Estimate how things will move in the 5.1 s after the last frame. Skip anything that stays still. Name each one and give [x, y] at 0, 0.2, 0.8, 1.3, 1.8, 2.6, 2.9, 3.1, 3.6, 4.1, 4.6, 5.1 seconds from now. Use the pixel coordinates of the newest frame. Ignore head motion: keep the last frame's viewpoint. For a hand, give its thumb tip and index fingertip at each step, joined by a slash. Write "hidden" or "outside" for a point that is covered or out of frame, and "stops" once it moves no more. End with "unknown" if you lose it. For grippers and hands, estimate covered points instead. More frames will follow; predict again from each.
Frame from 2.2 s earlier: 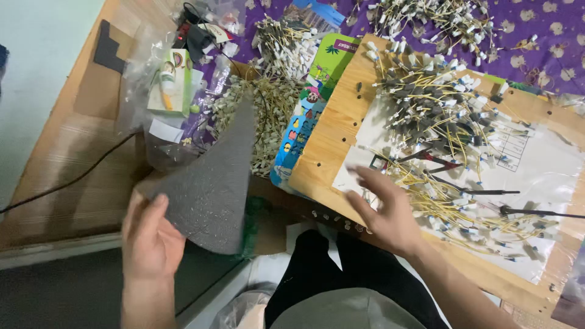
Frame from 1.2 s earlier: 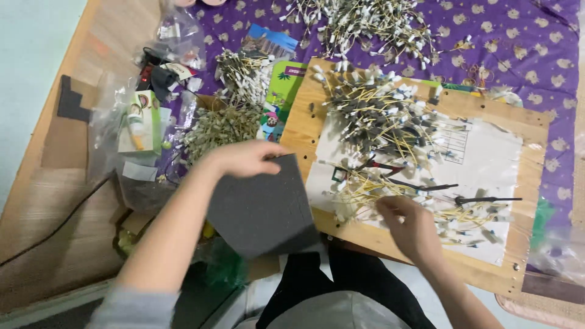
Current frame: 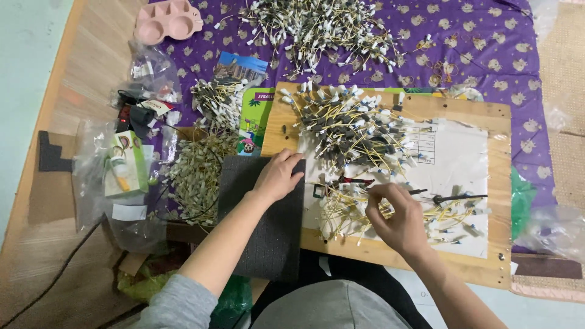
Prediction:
yellow wire with white connectors: [367, 186] [360, 185] [355, 181] [351, 178] [353, 180] [358, 180] [357, 179] [360, 179] [369, 183] [364, 181] [361, 195] hidden
small gray foam strip: hidden hidden [298, 168] [300, 168] [300, 162] [355, 188] [353, 188] [354, 186] [360, 191] [354, 179] [353, 194] hidden
left hand: [303, 176]/[303, 158] [302, 176]/[303, 161] [303, 176]/[298, 166] [303, 172]/[303, 166] [307, 167]/[302, 163] [352, 190]/[348, 192] [355, 184]/[347, 189] [360, 180]/[352, 188] [348, 165]/[366, 179] [326, 157]/[345, 149] [359, 198]/[354, 157] [289, 181]/[292, 162]
right hand: [372, 202]/[368, 194] [367, 191]/[361, 186] [363, 182]/[359, 179] [358, 178]/[353, 175] [363, 185]/[360, 181] [366, 189]/[364, 182] [367, 190]/[364, 182] [370, 186]/[364, 178] [370, 183]/[368, 183] [369, 183]/[365, 181] [363, 197]/[367, 212] [401, 157]/[398, 140]

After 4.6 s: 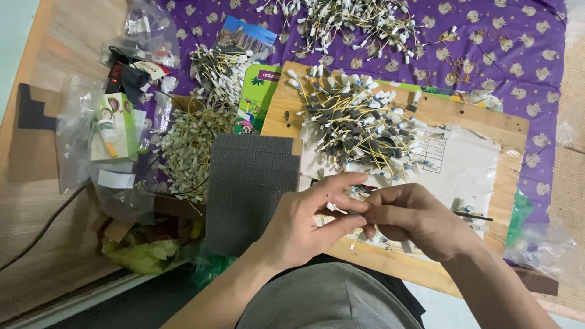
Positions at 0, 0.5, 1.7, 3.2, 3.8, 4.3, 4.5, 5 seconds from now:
yellow wire with white connectors: hidden hidden [358, 185] [358, 184] [364, 183] [369, 196] [371, 196] [371, 202]
small gray foam strip: hidden hidden [349, 199] [354, 196] [357, 190] [360, 198] [361, 188] [361, 193]
left hand: [362, 224]/[364, 178] [285, 179]/[291, 158] [344, 205]/[342, 200] [350, 204]/[347, 200] [334, 181]/[364, 206] [364, 211]/[355, 175] [347, 195]/[358, 173] [351, 183]/[360, 158]
right hand: [365, 216]/[366, 232] [411, 171]/[410, 153] [365, 192]/[361, 184] [368, 191]/[360, 183] [371, 190]/[370, 187] [375, 197]/[372, 195] [379, 199]/[377, 197] [377, 204]/[376, 204]

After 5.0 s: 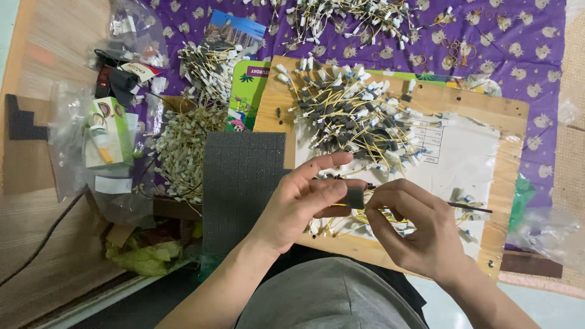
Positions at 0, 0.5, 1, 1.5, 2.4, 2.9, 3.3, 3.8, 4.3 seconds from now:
small gray foam strip: [354, 196] [362, 209] hidden hidden hidden hidden hidden hidden hidden
small gray foam strip: hidden hidden hidden hidden [293, 166] [313, 178] [346, 197] [348, 192] [348, 187]
left hand: [342, 187]/[352, 160] [358, 220]/[370, 171] [297, 165]/[304, 149] [282, 192]/[291, 170] [296, 173]/[285, 169] [316, 187]/[313, 178] [343, 205]/[343, 198] [346, 198]/[343, 194] [353, 191]/[347, 190]
right hand: [371, 208]/[370, 208] [372, 209]/[373, 217] [383, 146]/[384, 134] [326, 208]/[313, 203] [361, 189]/[358, 188] [361, 190]/[358, 176] [360, 183]/[353, 179] [362, 186]/[355, 179] [364, 188]/[357, 180]

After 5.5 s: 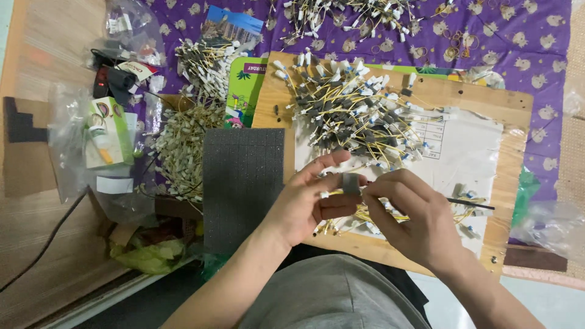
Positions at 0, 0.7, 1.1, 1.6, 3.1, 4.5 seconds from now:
yellow wire with white connectors: [362, 189] [360, 208] hidden hidden hidden hidden
small gray foam strip: [351, 184] [351, 206] hidden hidden hidden hidden
yellow wire with white connectors: hidden hidden hidden hidden [358, 179] [375, 208]
left hand: [341, 180]/[347, 155] [358, 215]/[360, 168] [280, 189]/[290, 171] [279, 202]/[287, 191] [356, 182]/[343, 186] [347, 199]/[352, 159]
right hand: [369, 192]/[361, 191] [362, 208]/[361, 216] [390, 161]/[395, 143] [313, 223]/[310, 225] [362, 187]/[362, 181] [357, 196]/[359, 200]

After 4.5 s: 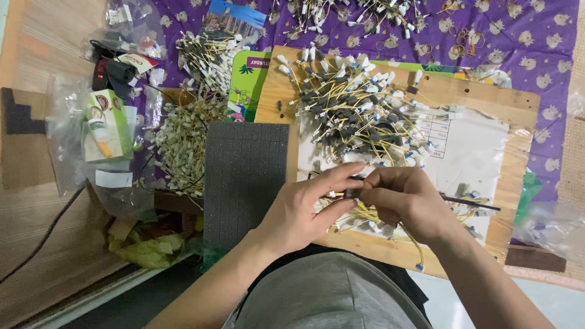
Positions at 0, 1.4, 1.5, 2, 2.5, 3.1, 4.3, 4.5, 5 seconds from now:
yellow wire with white connectors: [382, 208] [354, 193] [353, 195] [356, 190] [371, 182] [389, 182] hidden hidden hidden
small gray foam strip: [353, 193] [322, 184] [323, 184] [332, 196] [335, 193] hidden hidden hidden hidden
yellow wire with white connectors: hidden hidden hidden hidden hidden hidden [343, 178] [346, 179] [361, 181]
left hand: [354, 199]/[361, 158] [338, 197]/[348, 169] [340, 196]/[350, 170] [346, 208]/[358, 189] [348, 204]/[358, 187] [346, 195]/[360, 185] [277, 151]/[289, 131] stops
right hand: [362, 196]/[364, 200] [369, 196]/[361, 198] [367, 199]/[359, 202] [359, 198]/[354, 201] [367, 201]/[367, 209] [379, 205]/[367, 202] [349, 178]/[348, 171] [352, 181]/[351, 177] [368, 189]/[366, 180]

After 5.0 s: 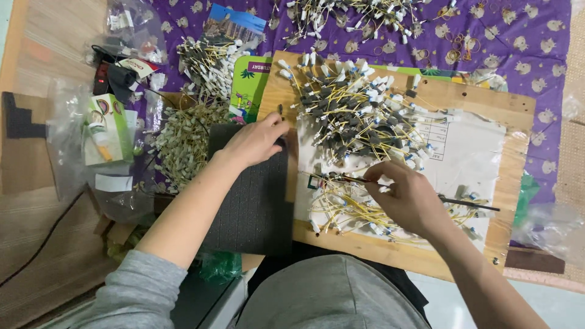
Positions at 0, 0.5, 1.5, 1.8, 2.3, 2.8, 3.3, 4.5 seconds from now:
yellow wire with white connectors: [362, 180] [362, 179] [361, 178] [363, 178] [364, 179] [384, 181] [374, 191] hidden
small gray foam strip: [282, 140] [315, 171] [358, 190] [357, 184] [357, 186] [375, 170] [362, 190] [325, 106]
left hand: [279, 149]/[289, 131] [315, 182]/[308, 176] [360, 196]/[350, 201] [359, 189]/[350, 195] [363, 178]/[353, 184] [340, 151]/[368, 175] [370, 204]/[368, 172] [317, 119]/[321, 89]
right hand: [369, 187]/[367, 179] [369, 188]/[364, 181] [371, 184]/[364, 179] [372, 185]/[365, 178] [373, 189]/[367, 179] [387, 192]/[385, 183] [382, 200]/[378, 195] [397, 190]/[407, 150]

